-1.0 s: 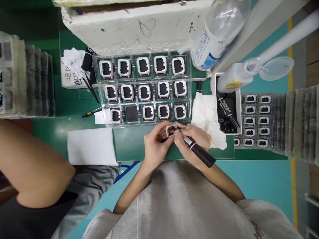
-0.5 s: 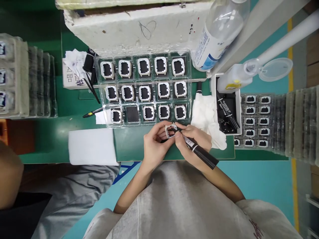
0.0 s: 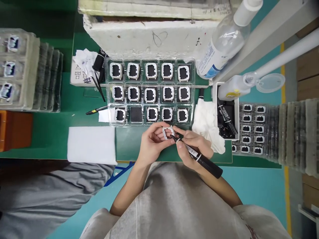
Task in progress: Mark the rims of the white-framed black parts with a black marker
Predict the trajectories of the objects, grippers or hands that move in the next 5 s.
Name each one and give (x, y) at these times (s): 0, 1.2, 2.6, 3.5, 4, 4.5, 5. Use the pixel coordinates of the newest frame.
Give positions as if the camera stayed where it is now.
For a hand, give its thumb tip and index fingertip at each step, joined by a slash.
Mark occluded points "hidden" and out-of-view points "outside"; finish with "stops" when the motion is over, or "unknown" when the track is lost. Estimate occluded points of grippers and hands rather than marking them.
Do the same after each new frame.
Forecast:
black marker: (200, 159) (203, 164) (201, 156) (197, 153) (195, 155) stops
white-framed black part: (168, 133) (135, 115) stops
white-framed black part: (152, 114) (152, 114) (171, 133) (173, 135) stops
left hand: (176, 142)/(169, 128) (140, 119)/(133, 103) (178, 140)/(171, 126) (176, 139)/(174, 129) (175, 138)/(174, 130) (175, 138)/(175, 131) (175, 138)/(175, 132)
right hand: (178, 142)/(182, 147) (182, 144)/(186, 149) (180, 137)/(184, 142) (178, 134)/(180, 139) (178, 135)/(179, 142) stops

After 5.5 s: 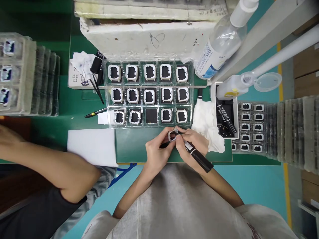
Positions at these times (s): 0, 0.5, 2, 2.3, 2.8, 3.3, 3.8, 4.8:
black marker: (195, 155) (197, 153) (202, 157) (203, 158) (203, 155) (205, 155) (207, 155) (210, 150)
white-framed black part: (173, 135) (172, 135) (171, 135) (171, 133) (171, 132) (152, 116) stops
white-framed black part: (166, 116) (166, 116) (166, 116) (166, 116) (166, 116) (166, 116) (167, 115) (171, 132)
left hand: (175, 139)/(174, 132) (177, 139)/(174, 131) (178, 144)/(172, 128) (178, 143)/(171, 124) (176, 142)/(169, 123) (154, 122)/(149, 108) (165, 116)/(160, 119) (170, 129)/(165, 125)
right hand: (179, 135)/(180, 143) (179, 134)/(180, 142) (181, 140)/(185, 146) (180, 141)/(184, 146) (182, 139)/(186, 144) (185, 138)/(189, 140) (186, 138)/(190, 139) (193, 135)/(198, 136)

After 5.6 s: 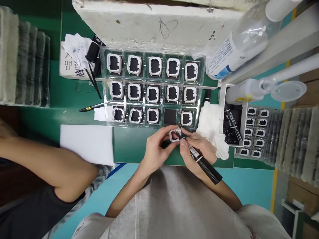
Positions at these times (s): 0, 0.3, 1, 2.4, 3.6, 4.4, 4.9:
black marker: (202, 161) (202, 162) (200, 161) (201, 159) (210, 167) (209, 163) (217, 165)
white-framed black part: (175, 135) (176, 136) (178, 137) (177, 137) (176, 137) (177, 137) (175, 120)
left hand: (179, 141)/(178, 128) (178, 141)/(176, 131) (177, 140)/(178, 132) (178, 141)/(177, 131) (181, 145)/(176, 131) (182, 145)/(177, 129) (175, 125)/(174, 108)
right hand: (182, 140)/(184, 145) (182, 139)/(183, 144) (183, 138)/(183, 143) (183, 137)/(182, 142) (187, 144)/(191, 151) (188, 143)/(191, 148) (195, 143)/(199, 147)

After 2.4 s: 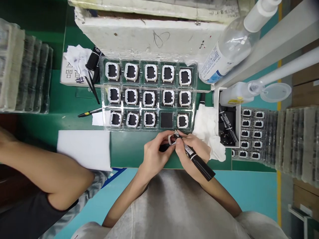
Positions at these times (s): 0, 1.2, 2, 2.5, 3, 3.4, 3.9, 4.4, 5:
black marker: (196, 160) (205, 168) (204, 164) (212, 166) (212, 166) (215, 169) (216, 170) (204, 162) (199, 163)
white-framed black part: (173, 139) (172, 139) (173, 139) (170, 122) (169, 122) (168, 122) stops
white-framed black part: (182, 121) (182, 121) (182, 121) (182, 121) (184, 120) (185, 120) (172, 139) (173, 139) (175, 140)
left hand: (175, 143)/(174, 134) (178, 147)/(172, 134) (178, 147)/(173, 131) (172, 128)/(170, 111) (180, 119)/(176, 120) (178, 119)/(181, 115) (171, 135)/(175, 129) (178, 146)/(176, 133) (174, 145)/(176, 134)
right hand: (179, 139)/(178, 144) (183, 145)/(185, 152) (183, 145)/(186, 149) (191, 145)/(195, 148) (192, 145)/(196, 148) (196, 146)/(200, 149) (196, 147)/(199, 149) (184, 142)/(186, 147) (181, 142)/(180, 146)

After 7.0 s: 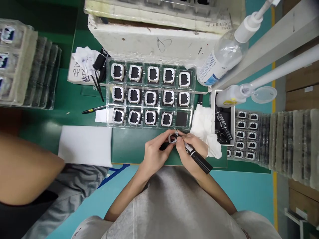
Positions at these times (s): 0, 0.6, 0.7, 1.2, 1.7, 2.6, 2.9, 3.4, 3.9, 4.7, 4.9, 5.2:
black marker: (195, 155) (195, 156) (195, 157) (195, 157) (197, 157) (199, 158) (203, 162) (205, 165) (207, 167) (207, 165) (216, 172) (214, 170)
white-framed black part: (173, 138) (172, 137) (173, 137) (173, 138) (173, 137) (173, 138) (174, 139) (174, 138) (175, 138) (178, 139) (182, 131) (184, 121)
left hand: (173, 142)/(176, 132) (175, 143)/(174, 130) (174, 142)/(174, 131) (173, 142)/(174, 131) (173, 142)/(175, 131) (177, 144)/(175, 130) (178, 147)/(174, 130) (178, 147)/(175, 131) (179, 147)/(176, 133) (180, 144)/(177, 132) (183, 135)/(181, 122) (183, 125)/(183, 110)
right hand: (179, 137)/(179, 142) (179, 138)/(179, 144) (179, 138)/(179, 144) (180, 138)/(179, 142) (180, 138)/(180, 144) (181, 139)/(182, 145) (183, 143)/(185, 148) (186, 146)/(187, 151) (186, 148)/(190, 154) (189, 145)/(191, 150) (200, 151)/(203, 152) (196, 149)/(202, 152)

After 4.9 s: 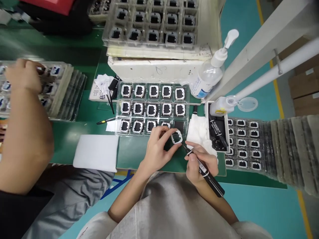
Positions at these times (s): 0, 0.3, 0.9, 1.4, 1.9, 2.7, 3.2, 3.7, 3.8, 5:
black marker: (205, 173) (205, 172) (203, 170) (200, 166) (196, 160) (190, 164) (188, 162) (187, 162) (188, 162) (190, 157)
white-framed black part: (176, 137) (178, 128) stops
white-framed black part: (126, 108) (126, 108) (127, 107) (126, 104) (155, 135) (169, 144) stops
left hand: (179, 141)/(177, 130) (180, 132)/(178, 119) (127, 106)/(119, 100) (127, 104)/(126, 105) (167, 140)/(160, 126) (173, 149)/(170, 140) stops
right hand: (191, 154)/(194, 155) (189, 153)/(194, 156) (187, 152)/(191, 153) (185, 150)/(189, 153) (185, 150)/(188, 151) (174, 147)/(174, 151) (174, 145)/(174, 150) (174, 145)/(174, 151) (174, 145)/(174, 150) (174, 142)/(175, 148)

